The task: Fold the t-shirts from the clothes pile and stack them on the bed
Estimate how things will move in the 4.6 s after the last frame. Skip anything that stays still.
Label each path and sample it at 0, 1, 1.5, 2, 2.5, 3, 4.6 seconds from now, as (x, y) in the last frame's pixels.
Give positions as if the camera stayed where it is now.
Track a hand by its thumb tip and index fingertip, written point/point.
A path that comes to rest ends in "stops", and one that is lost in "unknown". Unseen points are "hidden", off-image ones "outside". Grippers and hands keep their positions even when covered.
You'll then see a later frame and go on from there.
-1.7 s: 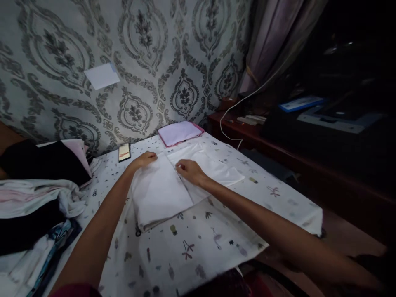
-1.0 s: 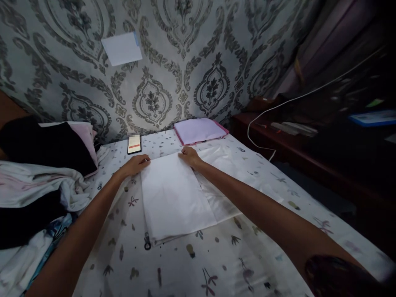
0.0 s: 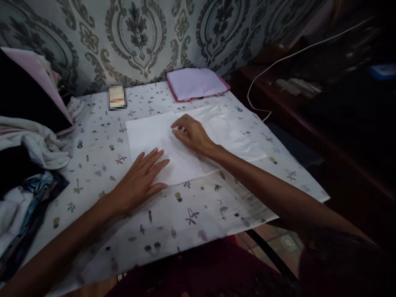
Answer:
white t-shirt: (189, 147) (190, 148) (197, 142) (194, 147) (191, 148) (186, 150) (189, 146)
left hand: (164, 183)/(168, 161) (138, 197)/(147, 183) (155, 179)/(160, 164) (155, 164)/(151, 146) (129, 119)/(129, 122) (133, 118)/(133, 121) (140, 186)/(143, 169)
right hand: (174, 133)/(170, 130) (196, 172)/(184, 169) (187, 157)/(175, 146) (162, 131)/(164, 120) (168, 119)/(165, 112) (166, 119)/(165, 112) (171, 158)/(164, 148)

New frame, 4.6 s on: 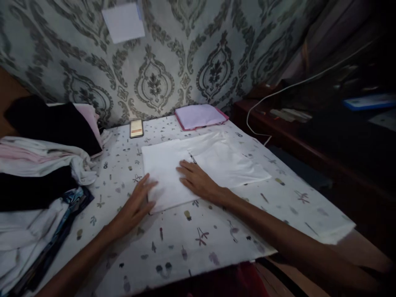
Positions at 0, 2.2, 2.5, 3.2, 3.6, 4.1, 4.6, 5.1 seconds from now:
white t-shirt: (195, 167) (228, 159) (227, 160) (224, 165) (223, 163) (231, 154) (218, 163) (217, 165)
left hand: (153, 200)/(156, 185) (233, 152)/(221, 141) (231, 154)/(219, 144) (224, 124)/(222, 127) (223, 124)/(221, 125) (271, 203)/(276, 192) (193, 134)/(193, 135) (192, 134)/(191, 135)

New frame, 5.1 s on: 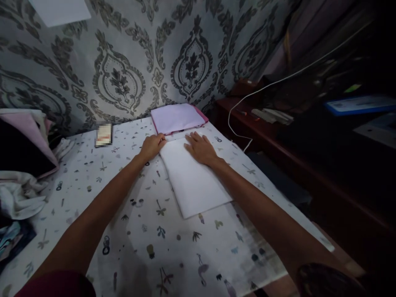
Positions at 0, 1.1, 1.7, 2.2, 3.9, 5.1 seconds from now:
white t-shirt: (193, 175) (191, 172) (203, 170) (202, 170) (175, 191) (180, 115)
left hand: (165, 141)/(165, 141) (184, 224)/(183, 223) (184, 169)/(185, 159) (177, 147)/(177, 138) (133, 192)/(137, 191) (161, 118)/(158, 112)
right hand: (185, 144)/(185, 136) (185, 144)/(185, 136) (168, 213)/(160, 195) (170, 241)/(157, 206) (196, 165)/(198, 163) unknown

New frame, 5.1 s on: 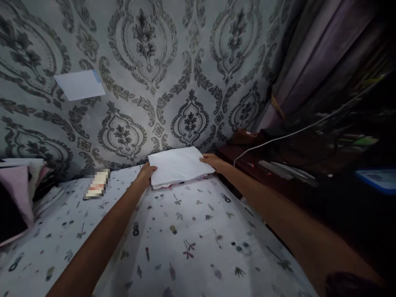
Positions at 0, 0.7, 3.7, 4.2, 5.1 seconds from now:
white t-shirt: (179, 165) (181, 164) (171, 171) stops
black t-shirt: (9, 214) (9, 214) (24, 207) outside outside
left hand: (159, 169)/(157, 162) (178, 173)/(174, 164) outside outside outside

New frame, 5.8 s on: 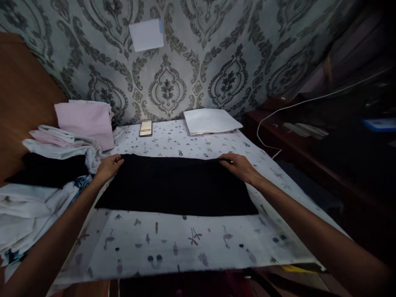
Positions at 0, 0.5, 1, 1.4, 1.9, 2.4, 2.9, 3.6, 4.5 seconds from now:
black t-shirt: (176, 185) (181, 178) (175, 176) (172, 185) (179, 202) (178, 199) (180, 197) (178, 189) (179, 196)
left hand: (124, 160)/(120, 163) (118, 140)/(116, 143) (133, 158)/(130, 159) (102, 216)/(98, 212) (124, 160)/(132, 148) (123, 148)/(125, 149) (124, 162)/(140, 153) (131, 139)/(130, 143) (125, 151)/(123, 148)
right hand: (220, 161)/(215, 162) (211, 135)/(210, 134) (207, 186)/(209, 181) (233, 221)/(233, 219) (215, 145)/(211, 136) (216, 138)/(214, 137) (213, 146)/(210, 143) (214, 147)/(211, 146) (218, 138)/(219, 137)

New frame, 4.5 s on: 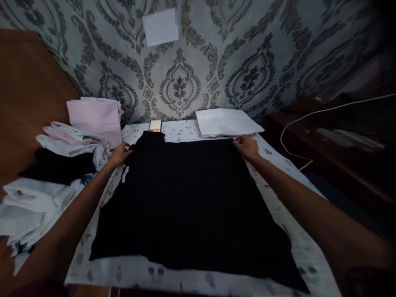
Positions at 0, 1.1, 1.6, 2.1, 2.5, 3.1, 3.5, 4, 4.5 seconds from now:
black t-shirt: (186, 202) (181, 201) (176, 210) (184, 210) (185, 201) (182, 198) (185, 205) (185, 196) (184, 197)
left hand: (132, 150)/(130, 147) (98, 265)/(112, 240) unknown
right hand: (234, 142)/(234, 141) (270, 289)/(256, 268) outside outside/(278, 286) outside (278, 243)/(259, 229) (218, 188)/(215, 174) (231, 148)/(227, 147) (221, 143)/(218, 141)

